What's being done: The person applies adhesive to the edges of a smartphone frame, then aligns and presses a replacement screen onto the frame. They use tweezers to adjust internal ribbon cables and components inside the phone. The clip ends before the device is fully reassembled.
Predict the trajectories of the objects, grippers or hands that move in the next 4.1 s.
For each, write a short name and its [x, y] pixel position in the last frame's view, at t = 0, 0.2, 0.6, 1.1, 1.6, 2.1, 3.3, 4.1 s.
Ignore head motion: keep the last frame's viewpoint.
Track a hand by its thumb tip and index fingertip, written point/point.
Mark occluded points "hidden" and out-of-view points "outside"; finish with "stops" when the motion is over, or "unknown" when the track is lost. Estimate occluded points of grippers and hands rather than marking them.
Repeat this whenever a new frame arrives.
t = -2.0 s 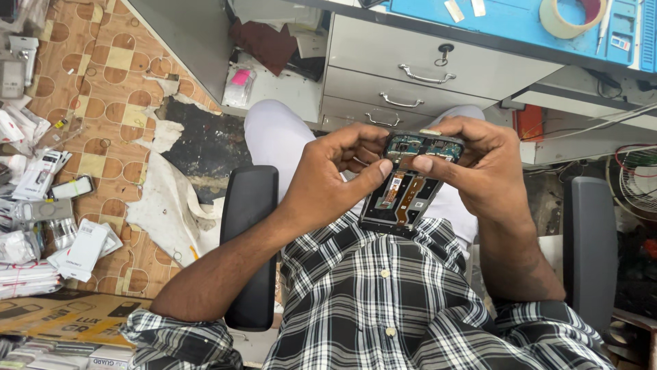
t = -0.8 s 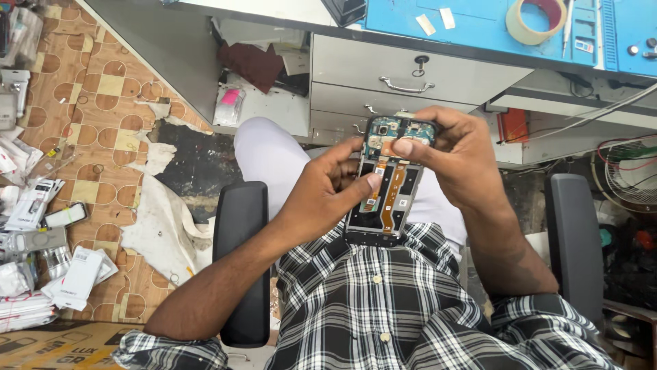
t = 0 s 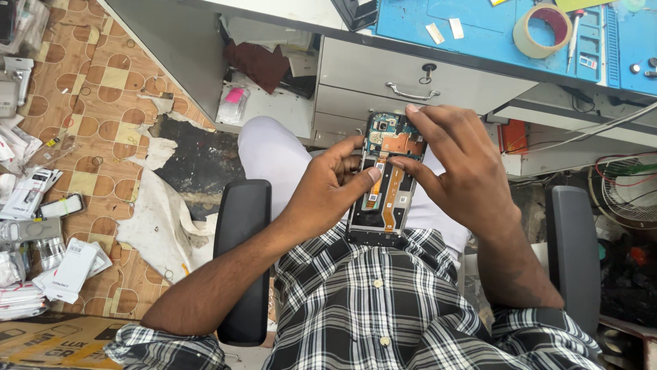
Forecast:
opened smartphone frame with circuit board: [386, 179] [384, 176] [381, 174] [386, 179] [390, 184] [391, 184] [373, 87] [359, 108]
left hand: [376, 172]/[378, 143] [371, 165]/[378, 140] [367, 162]/[376, 141] [372, 169]/[380, 147] [378, 172]/[385, 152] [378, 171]/[386, 157] [340, 58]/[392, 81] [331, 64]/[383, 93]
right hand: [393, 163]/[411, 109] [388, 161]/[407, 106] [416, 138]/[437, 108] [418, 154]/[429, 114] [396, 157]/[398, 133] [398, 155]/[400, 133] outside outside

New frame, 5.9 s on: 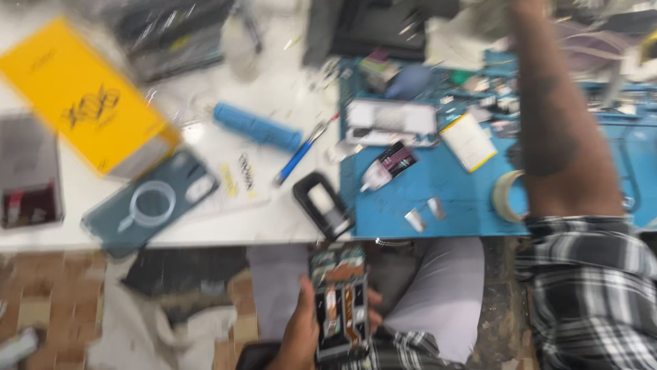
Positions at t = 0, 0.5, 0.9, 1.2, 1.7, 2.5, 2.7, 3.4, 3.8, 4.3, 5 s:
opened smartphone frame with circuit board: [341, 303] [350, 311] [362, 329] [364, 336] [363, 332] [367, 334] [368, 333] [369, 333] [368, 334] [362, 329] [371, 337]
silver metal tweezers: hidden hidden [477, 146] [489, 153] [479, 159] [492, 229] [485, 284] [466, 315] [463, 317] [441, 345] [454, 274]
left hand: [299, 277]/[359, 274] [307, 280]/[376, 282] [317, 299]/[390, 307] [322, 309]/[391, 307] [321, 304]/[389, 304] [329, 313]/[388, 300] [330, 313]/[389, 300] [332, 318]/[389, 307] [330, 316]/[388, 306] [333, 314]/[383, 298] [336, 325]/[388, 309]

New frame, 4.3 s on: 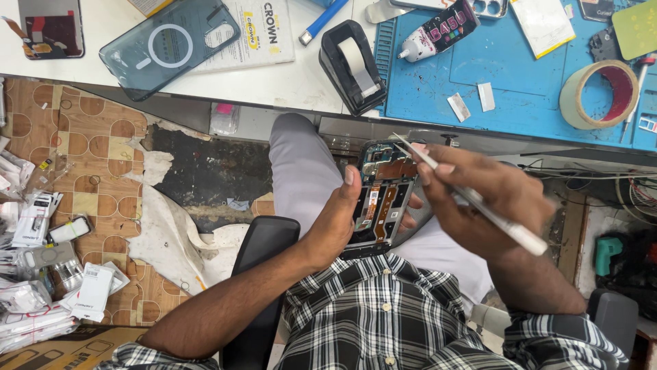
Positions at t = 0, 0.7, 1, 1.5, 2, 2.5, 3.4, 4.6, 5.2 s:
opened smartphone frame with circuit board: [380, 198] [387, 207] [388, 207] [383, 206] [381, 207] [384, 215] [380, 206] [382, 206] [383, 212]
silver metal tweezers: [469, 194] [499, 122] [504, 125] [502, 176] [483, 189] [486, 185] [517, 196] [538, 155] [510, 145]
left hand: [350, 171]/[407, 177] [352, 180]/[410, 190] [352, 178]/[411, 188] [347, 173]/[412, 185] [344, 169]/[412, 187] [345, 164]/[421, 193] [341, 178]/[408, 183] [345, 188]/[407, 188] [342, 178]/[412, 200]
right hand: [430, 168]/[452, 162] [463, 127]/[476, 124] [463, 128]/[479, 122] [454, 162]/[481, 152] [439, 171]/[459, 160] [449, 169]/[458, 170] [478, 175]/[496, 167] [495, 147]/[496, 143] [496, 145]/[492, 148]

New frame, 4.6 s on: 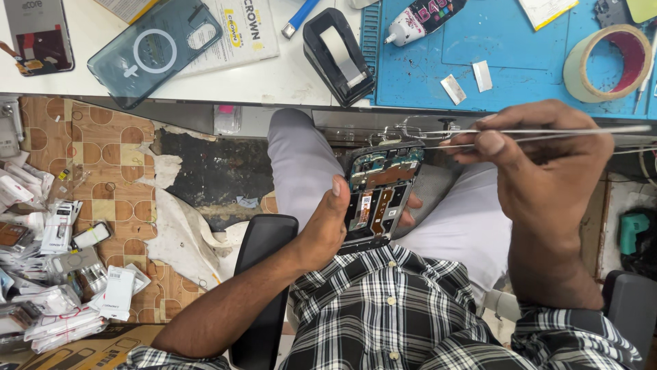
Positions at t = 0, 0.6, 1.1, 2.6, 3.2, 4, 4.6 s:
opened smartphone frame with circuit board: [377, 196] [379, 203] [379, 200] [399, 202] [393, 205] [383, 198] [383, 194]
silver metal tweezers: [534, 134] [508, 125] [545, 99] [460, 174] [452, 161] [435, 174] [431, 204]
left hand: [336, 181]/[403, 177] [334, 171]/[410, 188] [333, 167]/[410, 181] [375, 187]/[385, 170] [366, 171]/[384, 157] [344, 158]/[404, 164] [347, 163]/[397, 162]
right hand: [487, 129]/[490, 125] [492, 126]/[488, 129] [565, 83]/[531, 79] [426, 181]/[428, 166] [418, 166]/[420, 157] [400, 186]/[410, 128] [389, 190]/[389, 175]

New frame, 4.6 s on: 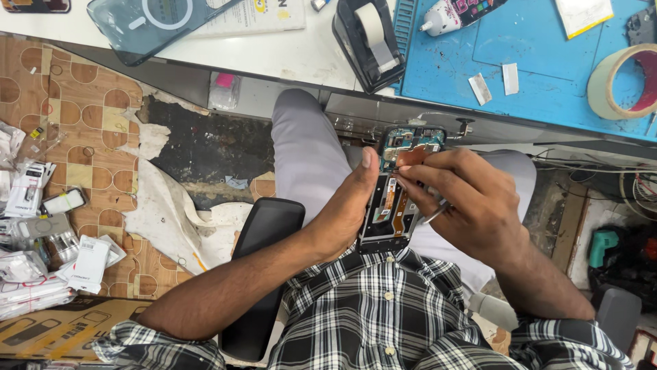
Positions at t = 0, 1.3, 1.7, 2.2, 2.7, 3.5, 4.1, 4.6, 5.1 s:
silver metal tweezers: [450, 203] [451, 200] [446, 206] [451, 212] [462, 207] [488, 200] [470, 173] [451, 184] [533, 167]
left hand: [366, 152]/[411, 157] [364, 148]/[413, 153] [370, 155]/[412, 160] [367, 156]/[408, 154] [368, 162]/[405, 162] [365, 154]/[407, 163] [364, 163]/[400, 175] [370, 166]/[404, 173] [373, 160]/[420, 175]
right hand: [406, 186]/[410, 170] [402, 181]/[405, 162] [400, 180]/[403, 165] [406, 194]/[414, 177] [416, 181]/[421, 168] [428, 173]/[446, 156] [406, 188]/[431, 126] [403, 180]/[427, 130] [523, 143]/[492, 140]

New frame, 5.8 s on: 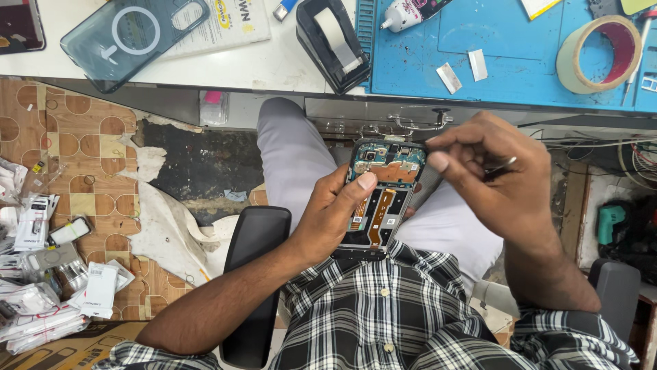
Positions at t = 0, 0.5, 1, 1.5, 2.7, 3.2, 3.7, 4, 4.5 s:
silver metal tweezers: [480, 170] [448, 164] [525, 146] [516, 54] [506, 140] [506, 169] [495, 202] [511, 202] [515, 193]
left hand: [367, 174]/[397, 171] [367, 179]/[384, 185] [363, 172]/[395, 176] [355, 154]/[396, 162] [354, 169]/[385, 159] [355, 170]/[383, 153] [359, 172]/[388, 156] stops
right hand: [432, 159]/[436, 140] [394, 179]/[404, 162] [567, 111]/[491, 132] [499, 41]/[493, 44] [478, 137]/[475, 133] [465, 158]/[476, 140] [442, 185]/[452, 166] [463, 189]/[469, 178] [463, 179]/[484, 159]

